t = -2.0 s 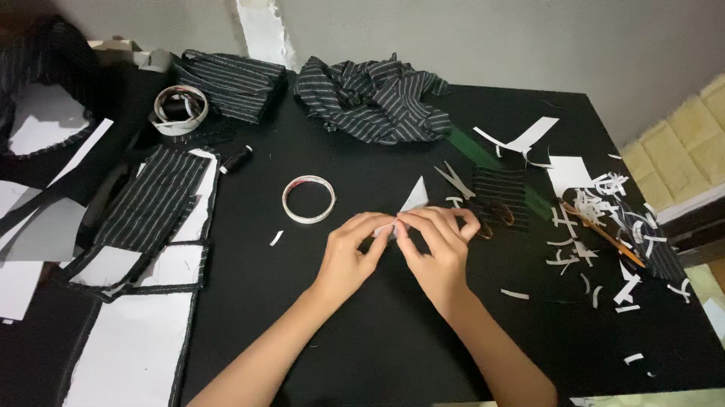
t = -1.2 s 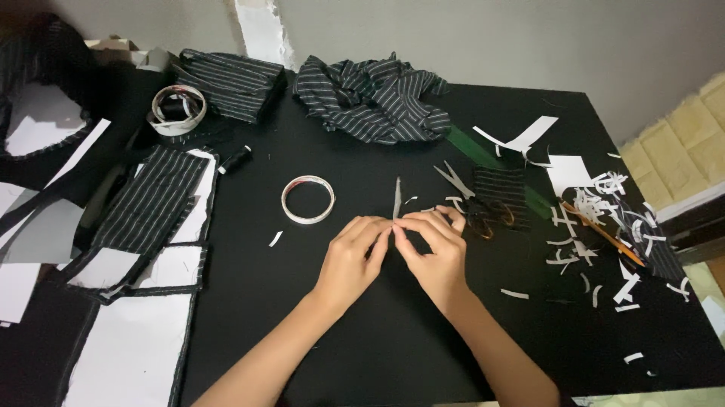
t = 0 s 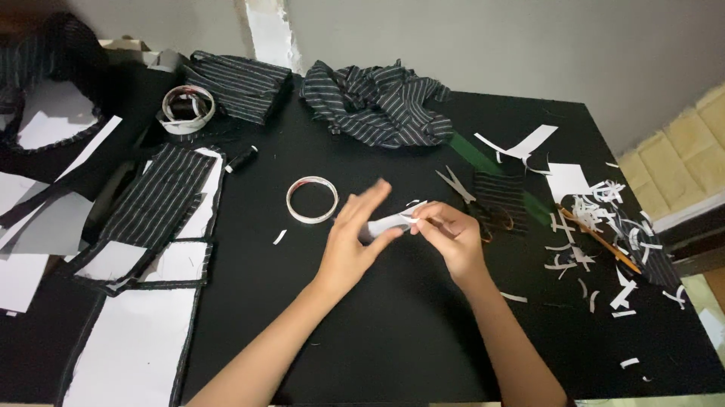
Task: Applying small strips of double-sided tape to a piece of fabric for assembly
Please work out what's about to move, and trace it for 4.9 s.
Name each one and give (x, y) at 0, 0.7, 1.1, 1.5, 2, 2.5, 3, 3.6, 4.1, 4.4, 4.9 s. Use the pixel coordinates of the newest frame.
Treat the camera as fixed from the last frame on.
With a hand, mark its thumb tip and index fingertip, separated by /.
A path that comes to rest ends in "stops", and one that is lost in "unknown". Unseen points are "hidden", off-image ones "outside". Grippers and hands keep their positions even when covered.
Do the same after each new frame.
white paper rectangle: (390, 224) (393, 218) (395, 239) (394, 226) (397, 220) (391, 233) (395, 228) (393, 239) (399, 247) (411, 242) (421, 212)
left hand: (400, 231)/(390, 184) (386, 215)/(385, 203) (399, 231)/(399, 215) (395, 231)/(404, 220) (394, 234)/(399, 229) (394, 231)/(400, 222) (396, 237)/(403, 230) (390, 226)/(395, 217) (393, 229)/(397, 226) (392, 226)/(404, 223) (396, 229)/(399, 225)
right hand: (418, 222)/(418, 222) (469, 192)/(471, 187) (399, 220)/(398, 217) (402, 220)/(402, 220) (403, 225)/(402, 226) (406, 222)/(401, 221) (404, 225)/(402, 227) (409, 223)/(405, 223) (413, 216)/(413, 214) (434, 205)/(428, 208) (411, 220)/(418, 201)

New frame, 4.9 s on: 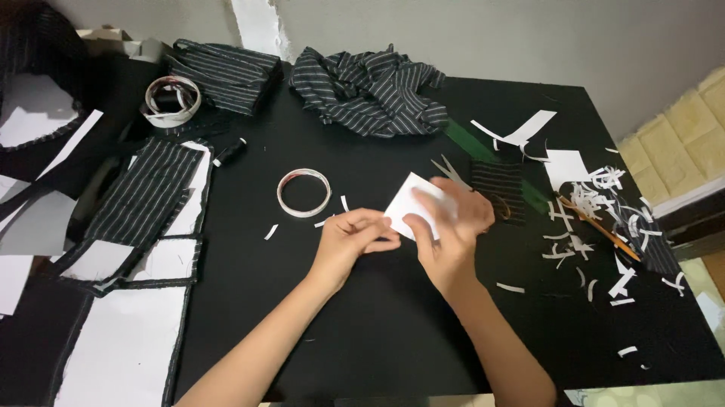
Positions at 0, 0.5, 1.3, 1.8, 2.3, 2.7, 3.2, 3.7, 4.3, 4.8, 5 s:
white paper rectangle: (416, 206) (388, 174) (380, 177) (377, 182) (384, 181) (387, 173) (376, 188) (393, 177) (390, 174) (414, 185) (415, 185)
right hand: (404, 215)/(412, 194) (385, 222)/(388, 219) (395, 218)/(393, 219) (394, 218)/(392, 218) (391, 220)/(392, 222) (393, 220)/(395, 221) (399, 222)/(396, 225) (440, 203)/(437, 204) (582, 178)/(557, 181) (441, 194)/(437, 203) (447, 194)/(437, 205)

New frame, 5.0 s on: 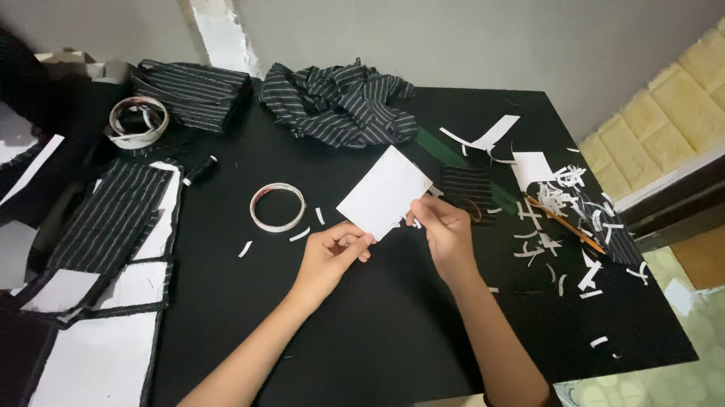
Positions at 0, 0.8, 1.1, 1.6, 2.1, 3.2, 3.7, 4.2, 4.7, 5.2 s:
white paper rectangle: (384, 193) (386, 193) (361, 202) (340, 210) (351, 225) (341, 210) (360, 220) (384, 260) (378, 244) (382, 257)
right hand: (415, 200)/(406, 212) (431, 194)/(426, 203) (410, 207)/(404, 209) (377, 226)/(383, 217) (377, 229)/(374, 224) (520, 187)/(523, 187) (397, 222)/(398, 224) (389, 228)/(383, 217) (378, 228)/(379, 231) (374, 236)/(372, 235)

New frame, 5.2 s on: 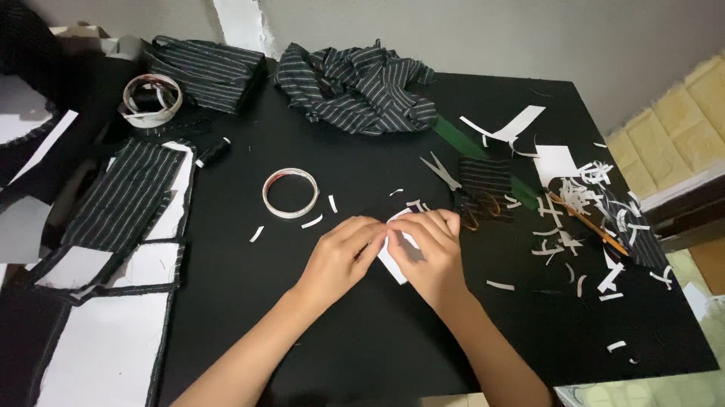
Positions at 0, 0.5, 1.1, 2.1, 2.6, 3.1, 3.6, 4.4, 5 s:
white paper rectangle: (398, 250) (400, 246) (392, 229) (592, 182) (591, 179) (577, 174) (236, 313) (378, 165) (513, 225)
small pinstriped fabric rectangle: (486, 185) (486, 185) (486, 185) (486, 185) (486, 171) (453, 99) (110, 382) outside (305, 305)
left hand: (385, 234)/(392, 233) (387, 235)/(390, 231) (365, 219)/(370, 215) (437, 186)/(441, 176) (481, 163)/(471, 154) (459, 91)/(461, 83) (142, 329)/(144, 362) (194, 403)/outside (297, 277)/(297, 273)
right hand: (390, 228)/(388, 227) (414, 219)/(412, 222) (594, 204)/(589, 211) (590, 201)/(574, 202) (592, 202)/(577, 200) (582, 199)/(564, 197) (271, 315)/(264, 310) (389, 193)/(388, 182) (528, 248)/(521, 249)

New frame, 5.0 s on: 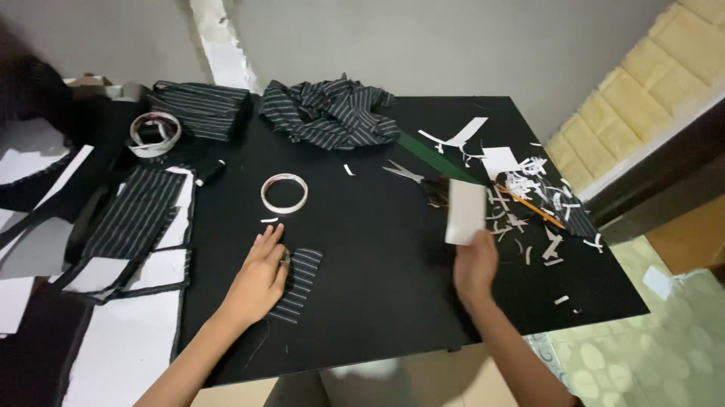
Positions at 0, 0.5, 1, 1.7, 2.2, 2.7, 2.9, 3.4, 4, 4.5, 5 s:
white paper rectangle: (466, 213) (250, 290) (285, 206) (469, 225) (375, 258) (418, 219) (343, 221) (335, 226) (333, 225) stops
small pinstriped fabric rectangle: (294, 285) (131, 186) (126, 234) (349, 259) (330, 226) (341, 229) (334, 249) (332, 226) stops
left hand: (287, 262)/(286, 261) (88, 189)/(72, 218) (97, 237)/(76, 271) (341, 234)/(327, 204) (343, 249)/(344, 219) (325, 236)/(323, 212) (327, 243)/(315, 205) (315, 240)/(297, 190) (316, 235)/(295, 193) (307, 234)/(286, 197) (328, 250)/(340, 239)
right hand: (480, 230)/(475, 232) (291, 300)/(290, 306) (305, 224)/(300, 224) (484, 245)/(482, 247) (380, 291)/(389, 281) (438, 241)/(437, 236) (369, 225)/(371, 225) (357, 235)/(354, 231) (353, 233)/(348, 230) stops

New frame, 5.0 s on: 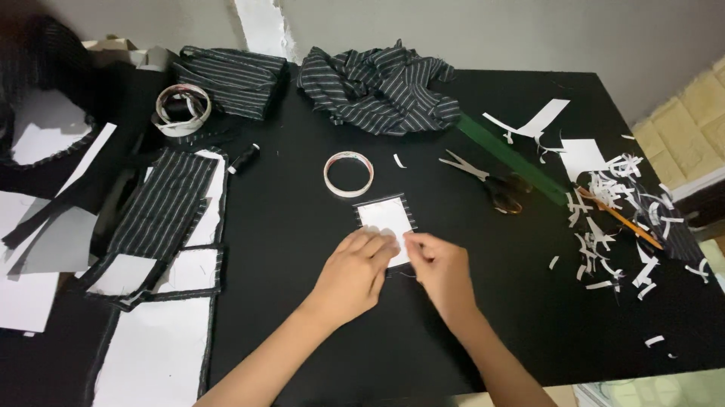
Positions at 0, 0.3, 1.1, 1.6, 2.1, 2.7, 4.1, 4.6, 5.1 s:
left hand: (382, 267)/(398, 253) (385, 258)/(396, 251) (386, 228)/(378, 199) (386, 228)/(377, 195) (389, 229)/(378, 209) (384, 227)/(381, 203) (384, 226)/(367, 205) (383, 235)/(351, 209) (386, 247)/(385, 240)
right hand: (413, 245)/(404, 238) (410, 204)/(407, 193) (390, 209)/(387, 194) (390, 207)/(387, 203) (393, 207)/(389, 206) (399, 210)/(391, 203) (397, 206)/(394, 201) (399, 210)/(421, 197) (465, 170)/(449, 171)

